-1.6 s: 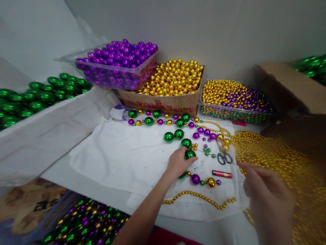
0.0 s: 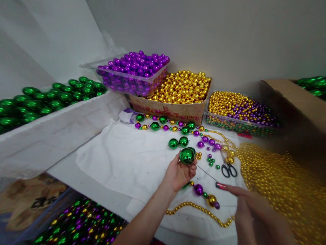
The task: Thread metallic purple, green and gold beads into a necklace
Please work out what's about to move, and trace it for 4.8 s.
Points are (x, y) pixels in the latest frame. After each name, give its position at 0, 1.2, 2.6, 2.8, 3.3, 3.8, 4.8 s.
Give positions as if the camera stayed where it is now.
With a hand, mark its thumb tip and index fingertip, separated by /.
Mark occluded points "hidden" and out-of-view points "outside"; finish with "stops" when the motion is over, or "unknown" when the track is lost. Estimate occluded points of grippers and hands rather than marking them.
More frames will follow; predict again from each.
large green bead: (186, 157) (189, 163) (192, 166) (201, 165) (202, 179) (210, 194) (212, 191)
partly strung multicolor bead necklace: (198, 189) (198, 189) (198, 189) (198, 189) (197, 191) (201, 188) (187, 174)
long thin needle with thread: (209, 175) (200, 178) (198, 174) (186, 150) (193, 157) (228, 160) (241, 174)
left hand: (183, 152)/(194, 157) (184, 156)/(196, 166) (185, 156)/(197, 165) (193, 158)/(201, 156) (200, 158)/(209, 159) (205, 168)/(208, 166) (187, 181)/(187, 172)
right hand: (237, 201)/(227, 193) (206, 192)/(203, 186) (202, 184)/(198, 177) (212, 183)/(209, 178) (212, 181)/(213, 167) (244, 173)/(238, 173) (262, 180)/(259, 179)

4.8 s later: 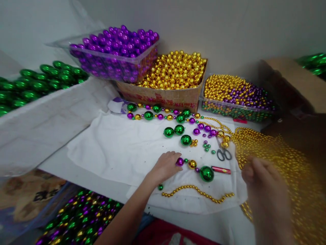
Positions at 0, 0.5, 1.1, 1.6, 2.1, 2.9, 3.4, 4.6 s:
small gold bead: hidden hidden (192, 153) (191, 152) (195, 153) (214, 180) stops
medium purple bead: (197, 131) (197, 131) (197, 131) (197, 131) (197, 131) (195, 135) (194, 137) (186, 154)
partly strung multicolor bead necklace: (181, 162) (189, 168) stops
long thin needle with thread: (234, 158) (226, 158) (217, 158) (213, 162) (210, 160) (224, 154) (230, 161) (208, 164)
left hand: (183, 168)/(183, 159) (199, 146)/(201, 150) (192, 155)/(193, 151) (189, 153)/(193, 151) (193, 153)/(196, 150) (204, 137)/(205, 134) (195, 134)/(195, 132) (183, 152)/(185, 150)
right hand: (255, 162)/(252, 161) (256, 168)/(249, 165) (243, 169)/(242, 175) (243, 175)/(242, 174) (225, 168)/(223, 166) (232, 163)/(230, 161) (246, 169)/(244, 164) (243, 181)/(233, 170)

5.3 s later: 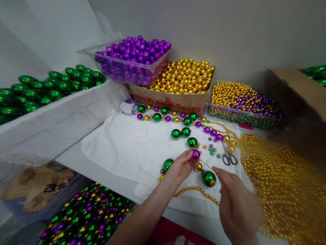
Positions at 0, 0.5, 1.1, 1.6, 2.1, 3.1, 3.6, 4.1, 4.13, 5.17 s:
large green bead: (208, 179) (208, 179) (208, 179) (208, 179) (208, 179) (208, 179) (213, 178) (198, 163) (198, 163) (198, 167)
medium purple bead: (196, 155) (194, 155) (194, 156) (195, 156) (203, 157) (218, 173) (212, 175) stops
partly strung multicolor bead necklace: (199, 167) (199, 167) (199, 167) (199, 167) (199, 167) (182, 161) (189, 163) (176, 154) (177, 155) (178, 160)
long thin needle with thread: (206, 164) (204, 163) (202, 163) (203, 162) (208, 162) (216, 154) (226, 154) (236, 154) (237, 155) hidden
left hand: (193, 153)/(196, 151) (191, 152)/(195, 152) (192, 154)/(194, 153) (193, 154)/(194, 154) (195, 151)/(200, 152) (207, 152)/(211, 151) (222, 194)/(221, 170) (206, 173)/(202, 155) (206, 173)/(202, 155) (207, 181)/(206, 162)
right hand: (224, 184)/(215, 171) (215, 177)/(210, 166) (213, 175)/(208, 166) (213, 174)/(207, 166) (211, 169)/(210, 166) (228, 159)/(225, 159) unknown

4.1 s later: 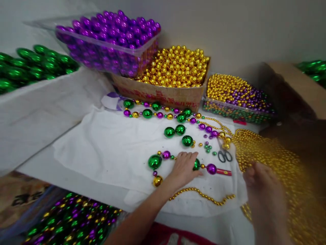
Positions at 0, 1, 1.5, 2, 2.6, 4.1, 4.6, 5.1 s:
small green bead: (214, 153) (214, 153) (214, 153) (214, 153) (214, 153) (197, 158) (215, 172) (227, 189)
partly strung multicolor bead necklace: (173, 157) (178, 165) stops
long thin needle with thread: (238, 155) hidden hidden hidden (239, 159) (218, 171) (195, 156) (195, 154)
left hand: (204, 174)/(199, 155) (205, 183)/(205, 163) (213, 188)/(211, 176) (202, 173)/(200, 161) (204, 158)/(207, 155) (196, 157)/(197, 155) (218, 166)/(215, 166) (217, 166)/(216, 165)

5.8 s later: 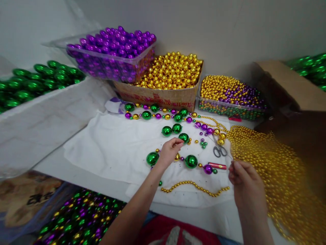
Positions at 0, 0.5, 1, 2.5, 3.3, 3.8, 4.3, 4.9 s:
long thin needle with thread: (224, 150) hidden hidden (218, 152) (212, 156) (205, 156) (199, 156) (215, 151)
left hand: (183, 145)/(184, 144) (179, 143)/(179, 137) (180, 144)/(177, 134) (184, 145)/(183, 131) (181, 145)/(180, 135) (180, 148)/(180, 141) stops
right hand: (235, 165)/(235, 165) (231, 170)/(230, 168) unknown

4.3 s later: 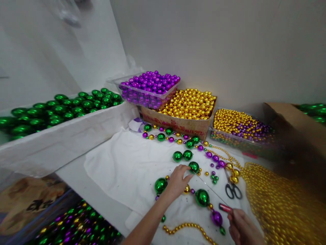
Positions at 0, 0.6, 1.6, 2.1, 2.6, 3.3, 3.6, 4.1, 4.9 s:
medium gold bead: (234, 179) (234, 179) (234, 179) (234, 179) (234, 179) (234, 179) (237, 176) (228, 175) (206, 177)
long thin needle with thread: (211, 191) (229, 189) (240, 191) hidden hidden (255, 196) (259, 205) (259, 204) hidden
left hand: (191, 175)/(192, 170) (191, 175)/(193, 170) (190, 175)/(192, 171) (207, 204)/(207, 189) (210, 211)/(209, 192) (216, 205)/(217, 191) (239, 181)/(238, 176) (231, 177)/(229, 173) (201, 173)/(205, 170)
right hand: (234, 212)/(229, 214) (248, 212)/(244, 214) (253, 211)/(251, 213) unknown

